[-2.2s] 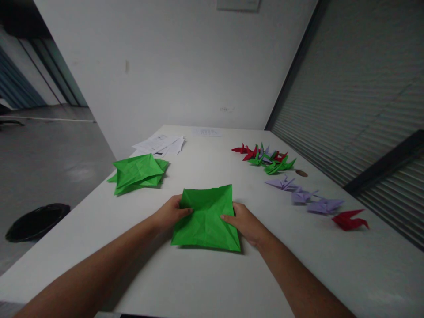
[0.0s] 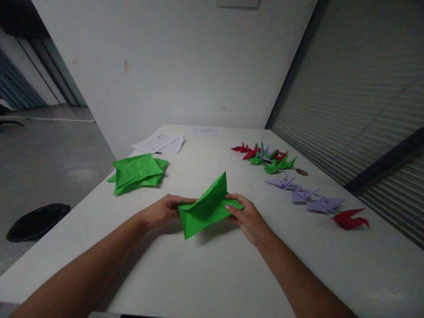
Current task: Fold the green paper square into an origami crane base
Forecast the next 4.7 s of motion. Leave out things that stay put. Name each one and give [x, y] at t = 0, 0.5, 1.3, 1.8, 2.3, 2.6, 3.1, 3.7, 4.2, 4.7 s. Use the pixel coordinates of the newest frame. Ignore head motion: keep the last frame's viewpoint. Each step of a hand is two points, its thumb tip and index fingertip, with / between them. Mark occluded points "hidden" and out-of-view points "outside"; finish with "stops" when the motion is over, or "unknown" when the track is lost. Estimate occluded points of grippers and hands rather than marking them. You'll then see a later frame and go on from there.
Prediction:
green origami paper square: [209, 207] [209, 195] [208, 200] [203, 203] [204, 203] [206, 206] [205, 209] [205, 221] [207, 212] [207, 211]
left hand: [188, 220]/[200, 203] [190, 208]/[194, 207] [192, 211]/[199, 203] [193, 214]/[195, 215] [196, 216]/[201, 215] [197, 216]/[199, 208] [205, 215]/[199, 203] [204, 218]/[200, 222] [203, 220]/[201, 221] [203, 220]/[203, 219]
right hand: [225, 205]/[227, 199] [227, 205]/[233, 186] [215, 218]/[211, 204] [214, 217]/[205, 213] [214, 215]/[212, 205] [210, 215]/[212, 215] [210, 217]/[213, 216] [210, 222]/[214, 226] [208, 222]/[214, 227] [210, 222]/[208, 222]

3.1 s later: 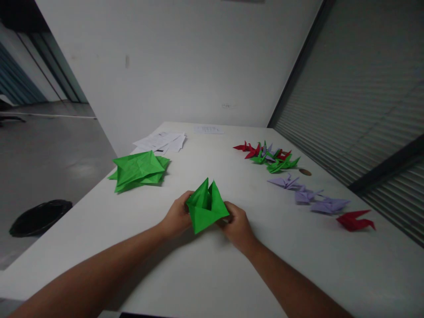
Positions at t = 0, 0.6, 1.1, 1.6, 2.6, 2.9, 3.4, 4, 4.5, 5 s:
green origami paper square: [207, 208] [208, 221] [209, 211] [210, 211] [204, 215] stops
left hand: [208, 215]/[202, 202] [207, 218]/[202, 222] [206, 220]/[204, 221] [206, 220]/[206, 219] [191, 210]/[201, 204] [196, 201]/[203, 208] [198, 212]/[201, 219] [208, 219]/[206, 217] [210, 222]/[206, 202] [201, 217]/[207, 200]
right hand: [213, 217]/[215, 216] [213, 222]/[217, 226] [211, 222]/[216, 227] [213, 222]/[210, 222] [220, 217]/[208, 215] [224, 221]/[207, 213] [205, 232]/[208, 218] [205, 233]/[208, 213] [208, 232]/[209, 206] [216, 221]/[214, 197]

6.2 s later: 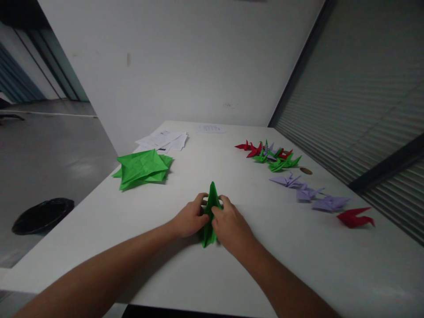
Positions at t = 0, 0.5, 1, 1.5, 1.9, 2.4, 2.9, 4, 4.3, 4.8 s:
right hand: [217, 215]/[211, 213] [214, 219]/[211, 217] [220, 213]/[214, 215] [221, 226]/[210, 218] [216, 221]/[211, 217] [213, 220]/[216, 215] [216, 219]/[212, 203] [217, 218]/[212, 210] [215, 222]/[209, 209] [214, 223]/[207, 211]

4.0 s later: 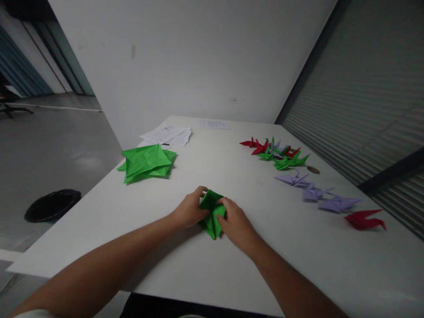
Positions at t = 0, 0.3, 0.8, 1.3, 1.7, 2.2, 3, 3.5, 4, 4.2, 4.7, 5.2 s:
green origami paper square: [213, 213] [213, 213] [213, 214] [212, 215] [209, 217] [210, 217] [208, 216] [204, 214] [210, 209] [212, 210] [211, 208] [209, 208]
left hand: [205, 212]/[209, 194] [204, 212]/[209, 193] [207, 216]/[210, 192] [205, 219]/[212, 192] [203, 219]/[209, 193] [203, 229]/[209, 194] [198, 217]/[211, 204] [195, 226]/[200, 211] [206, 221]/[211, 218] [201, 220]/[214, 217] [198, 216]/[208, 207] [195, 216]/[204, 197]
right hand: [221, 215]/[215, 206] [218, 218]/[213, 205] [217, 219]/[211, 207] [216, 221]/[211, 212] [211, 227]/[211, 218] [207, 235]/[208, 216] [220, 242]/[213, 233] [219, 247]/[217, 239] [216, 237]/[213, 229] [220, 216]/[212, 205] [218, 218]/[213, 205] [219, 221]/[216, 202]

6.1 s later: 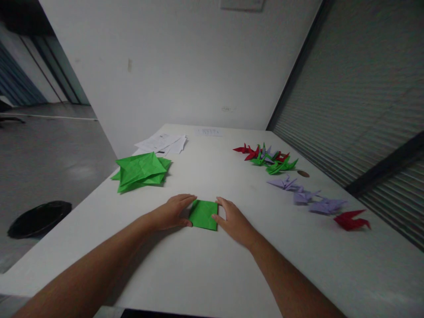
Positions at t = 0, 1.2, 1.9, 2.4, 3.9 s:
green origami paper square: [204, 215] [210, 226] [207, 221] [209, 223] [212, 198]
left hand: [191, 226]/[198, 198] [198, 216]/[202, 211] [199, 229]/[206, 207] [198, 225]/[203, 204] [199, 204]/[196, 199]
right hand: [215, 215]/[215, 198] [216, 216]/[211, 203] [218, 219]/[214, 211] [216, 215]/[213, 205] [211, 225]/[203, 222]

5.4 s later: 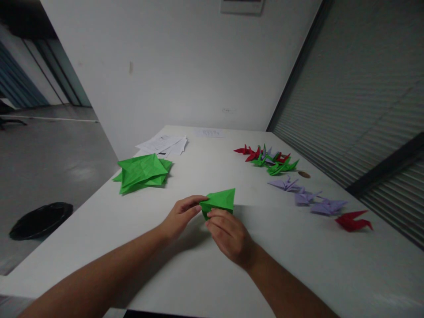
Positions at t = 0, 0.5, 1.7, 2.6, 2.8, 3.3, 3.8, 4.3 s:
green origami paper square: [218, 202] [208, 206] [211, 209] [207, 222] [208, 219] [206, 219] [208, 214] [209, 220]
left hand: [202, 208]/[206, 200] [198, 200]/[195, 199] [201, 215]/[199, 213] [201, 213]/[198, 208] [204, 214]/[199, 199] [200, 204]/[194, 198] [205, 218]/[199, 196] [197, 214]/[200, 207]
right hand: [212, 229]/[202, 228] [216, 233]/[214, 219] [214, 224]/[214, 210] [213, 224]/[218, 200] [212, 220]/[216, 197] [209, 224]/[209, 212] [214, 212]/[216, 211] [221, 219]/[217, 211]

